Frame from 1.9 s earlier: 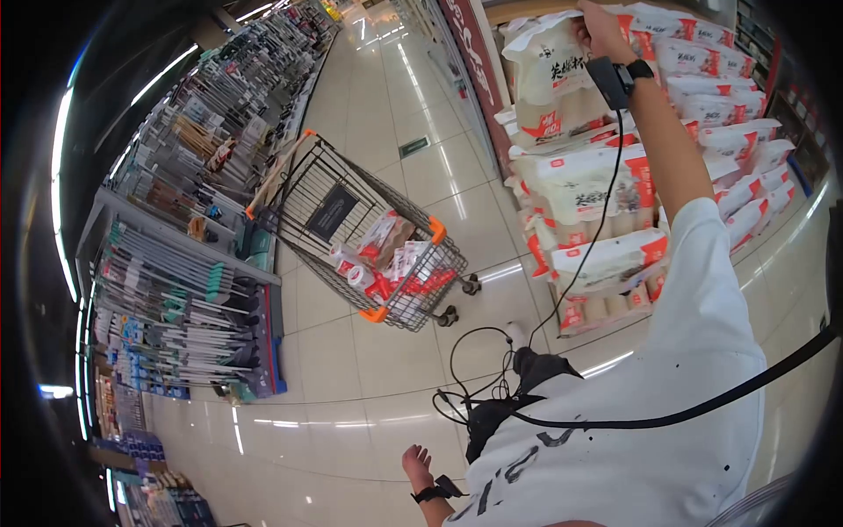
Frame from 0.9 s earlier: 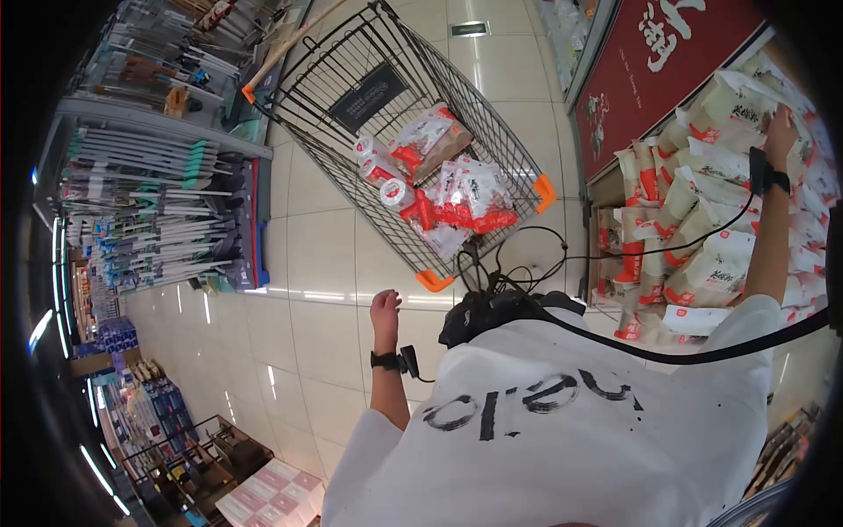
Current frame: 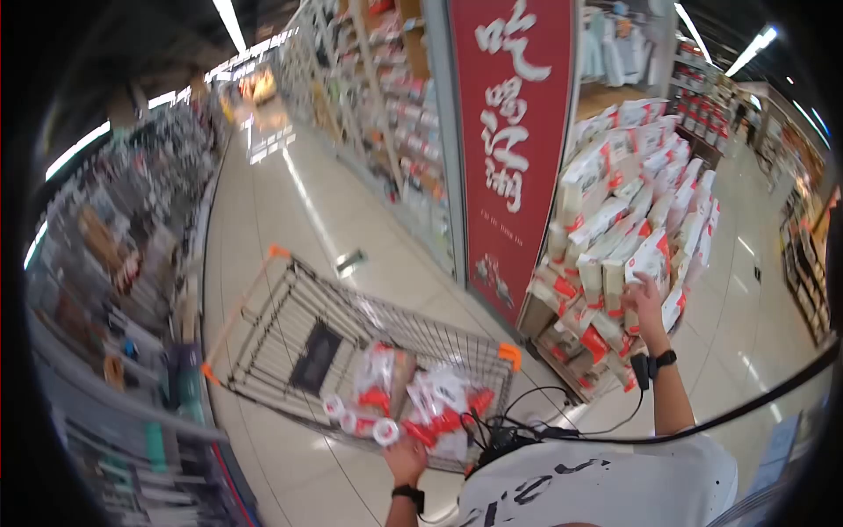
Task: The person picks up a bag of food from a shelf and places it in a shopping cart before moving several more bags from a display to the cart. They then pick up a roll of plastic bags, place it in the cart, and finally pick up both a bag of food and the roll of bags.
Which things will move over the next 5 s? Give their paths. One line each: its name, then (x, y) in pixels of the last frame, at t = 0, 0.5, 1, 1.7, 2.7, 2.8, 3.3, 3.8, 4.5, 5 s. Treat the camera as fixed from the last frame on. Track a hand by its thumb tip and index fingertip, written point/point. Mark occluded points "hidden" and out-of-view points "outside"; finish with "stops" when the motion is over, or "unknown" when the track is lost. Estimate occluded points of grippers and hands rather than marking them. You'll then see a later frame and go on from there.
wire shopping cart with orange corners: (375, 369) (359, 347) (338, 317) (340, 282) (324, 263) (329, 260) (326, 272) (326, 271) (325, 261) (329, 260)
white and red bag of paper cups: (385, 378) (385, 378) (385, 378) (385, 378) (385, 378) (385, 378) (349, 290) (350, 295) (353, 271) (507, 286)
left hand: (419, 445)/(412, 444) (408, 419)/(404, 420) (377, 371)/(373, 373) (354, 329)/(346, 333) (330, 289)/(325, 293) (321, 282)/(317, 286) (319, 282)/(315, 281) (319, 282)/(316, 281) (318, 282)/(314, 283) (312, 285)/(309, 286)
right hand: (634, 286)/(634, 274) (607, 322)/(612, 310) (466, 318)/(468, 314) (504, 367)/(512, 368) (374, 254)/(375, 260) (362, 242)/(363, 249) (346, 282)/(350, 282) (347, 278)/(349, 284) (334, 239)/(337, 245) (390, 244)/(395, 245)

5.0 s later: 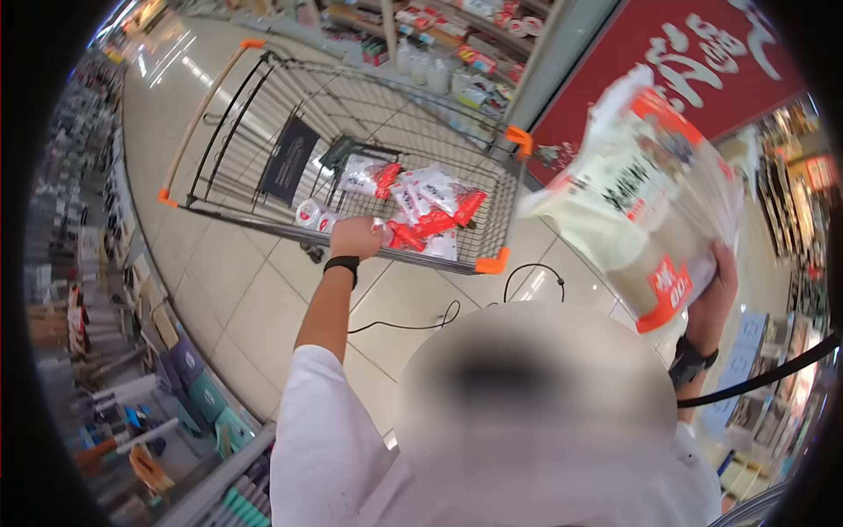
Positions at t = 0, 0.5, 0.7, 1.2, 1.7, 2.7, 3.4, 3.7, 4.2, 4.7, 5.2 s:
wire shopping cart with orange corners: (356, 165) (353, 166) (361, 179) (386, 185) stops
white and red bag of paper cups: (643, 204) (683, 447) (669, 473) (735, 405) (762, 372) (773, 227) (739, 203) (732, 200) (732, 202) (723, 201) (733, 205)
left hand: (380, 228)/(368, 229) (403, 246)/(388, 243) (483, 282)/(467, 272) (680, 333)/(676, 332) (767, 341)/(761, 343) (772, 230)/(770, 228) (748, 218)/(746, 209) (740, 209)/(738, 202) (742, 207)/(738, 207) (742, 212)/(740, 207) (752, 224)/(749, 216)
right hand: (718, 248)/(707, 238) (698, 479)/(694, 477) (686, 490)/(682, 491) (746, 441)/(744, 439) (766, 398)/(766, 393) (759, 247)/(756, 246) (721, 215)/(716, 210) (717, 212)/(711, 212) (724, 201)/(719, 204) (714, 205)/(712, 206) (737, 208)/(731, 210)

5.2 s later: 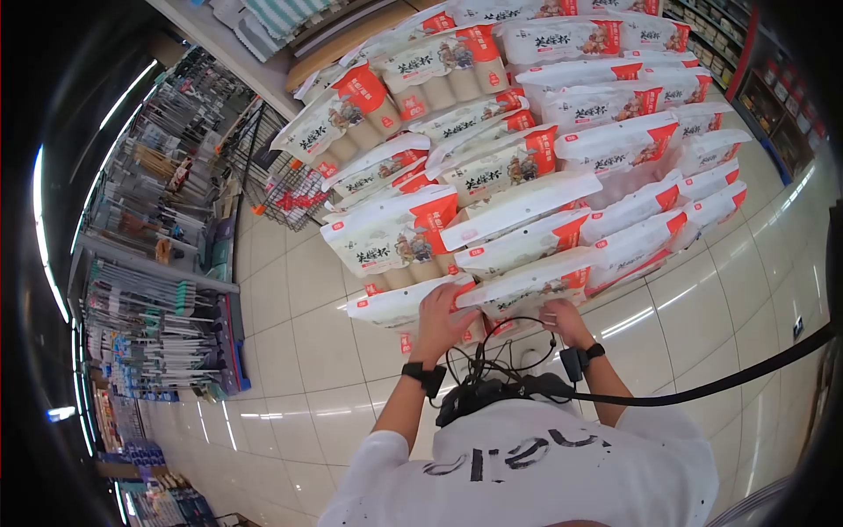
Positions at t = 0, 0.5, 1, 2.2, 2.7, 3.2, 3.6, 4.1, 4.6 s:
wire shopping cart with orange corners: (283, 174) (283, 174) (283, 174) (283, 174) (283, 174) (272, 159) (266, 145) (270, 123) (286, 98)
left hand: (473, 312)/(459, 288) (402, 330)/(407, 318) (371, 360)/(392, 359) (213, 359)/(221, 357) (199, 282)/(204, 280) (219, 206)/(219, 201) (243, 180)/(248, 171) (254, 148)/(257, 146) (269, 123)/(272, 124)
right hand: (548, 302)/(545, 303) (547, 329)/(547, 317) (538, 419)/(554, 407) (313, 302)/(324, 306) (281, 229)/(285, 232) (285, 211)/(284, 211) (286, 182)/(290, 184) (286, 151)/(288, 154) (306, 114)/(309, 118)

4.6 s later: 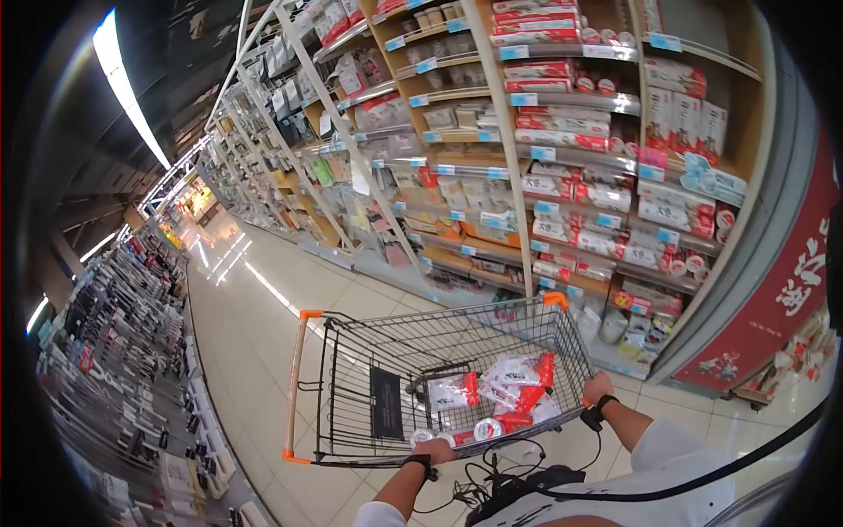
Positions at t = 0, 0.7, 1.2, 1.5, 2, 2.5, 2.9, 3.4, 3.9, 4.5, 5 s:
wire shopping cart with orange corners: (441, 382) (371, 326) (352, 309) (355, 302) (349, 297) (332, 299) (330, 300) (331, 294) (334, 292) (339, 282) (363, 293)
red and white roll of plastic bags: (499, 426) (499, 426) (499, 426) (499, 426) (499, 426) (499, 426) (420, 355) (413, 337) (399, 284) (511, 338) (555, 383)
left hand: (457, 454)/(445, 452) (373, 375)/(367, 378) (343, 339)/(340, 342) (348, 330)/(346, 332) (343, 320)/(341, 321) (340, 319)/(339, 322) (341, 321)/(341, 322) (338, 318)/(339, 320) (341, 318)/(341, 321) (339, 317)/(335, 324) (349, 326)/(345, 319)
right hand: (588, 378)/(593, 381) (484, 319)/(495, 322) (451, 291)/(461, 295) (451, 281)/(460, 285) (447, 277)/(459, 276) (363, 309)/(372, 302) (373, 337)/(387, 327) (380, 315)/(392, 303) (363, 254)/(381, 257) (404, 343)/(398, 323) (475, 434)/(472, 405)

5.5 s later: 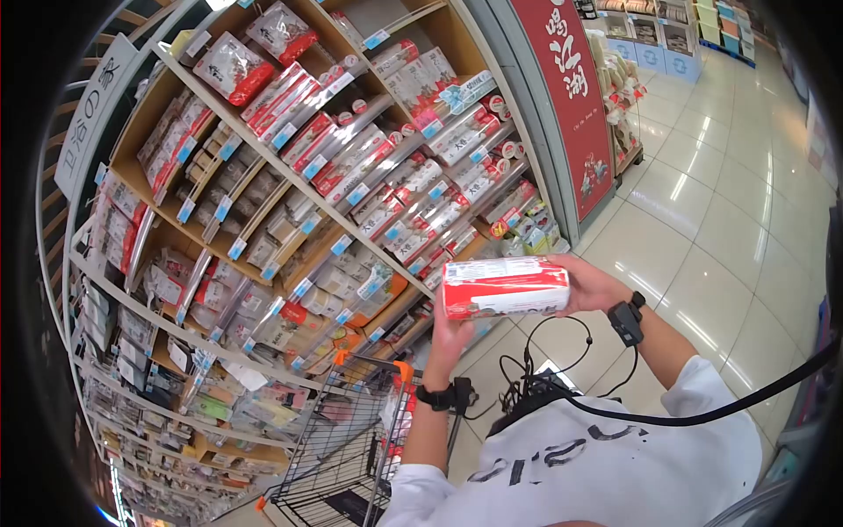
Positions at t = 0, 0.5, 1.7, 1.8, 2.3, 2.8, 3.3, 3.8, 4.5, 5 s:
red and white roll of plastic bags: (506, 289) (479, 254) (436, 216) (439, 210) (440, 197) (436, 197) (428, 221) (413, 243) (440, 240) (447, 238)
left hand: (471, 319)/(450, 280) (435, 268)/(442, 259) (407, 228)/(426, 232) (408, 222)/(428, 226) (410, 202)/(426, 211) (417, 202)/(432, 211) (400, 215)/(411, 220) (384, 244)/(389, 240) (395, 253)/(406, 247) (404, 245)/(413, 244)
right hand: (552, 254)/(531, 268) (505, 210)/(498, 221) (449, 178)/(446, 182) (449, 174)/(444, 177) (446, 173)/(440, 179) (438, 180)/(434, 183) (412, 195)/(412, 203) (433, 210)/(434, 213) (453, 210)/(451, 208) (462, 207)/(459, 208)

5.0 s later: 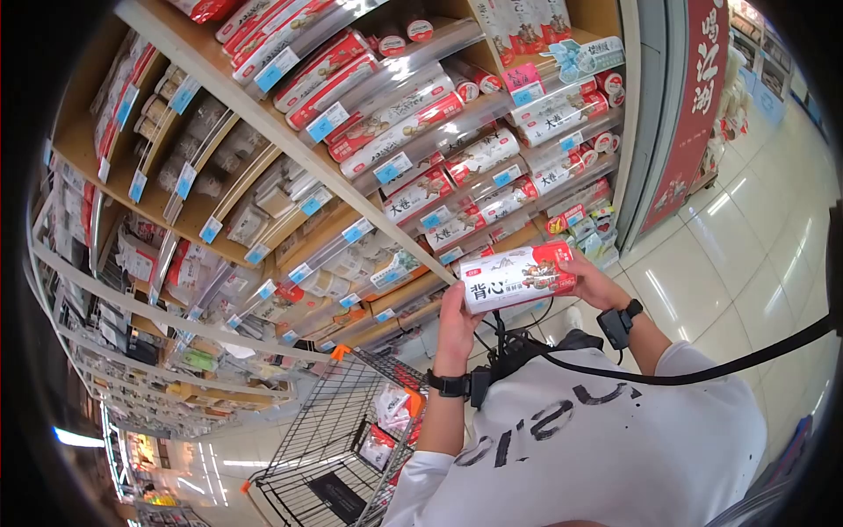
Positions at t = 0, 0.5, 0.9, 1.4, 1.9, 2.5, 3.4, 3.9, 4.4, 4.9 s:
red and white roll of plastic bags: (516, 277) (522, 282) (517, 291) (533, 252) (554, 218) (639, 193) (667, 273) (600, 409) (571, 473) (560, 484)
left hand: (456, 286)/(468, 280) (463, 287)/(478, 283) (455, 299)/(469, 293) (429, 315)/(435, 302) (408, 351)/(414, 340) (411, 422)/(420, 411) (538, 437)/(535, 429) (540, 445)/(561, 420) (557, 513)/(512, 497) (487, 514)/(504, 485)
right hand: (561, 263)/(549, 247) (566, 269)/(552, 256) (558, 274)/(546, 263) (586, 244)/(557, 242) (605, 226)/(576, 221) (683, 214)/(655, 209) (705, 264)/(688, 245) (652, 394)/(608, 340) (605, 409)/(579, 402) (602, 458)/(593, 423)

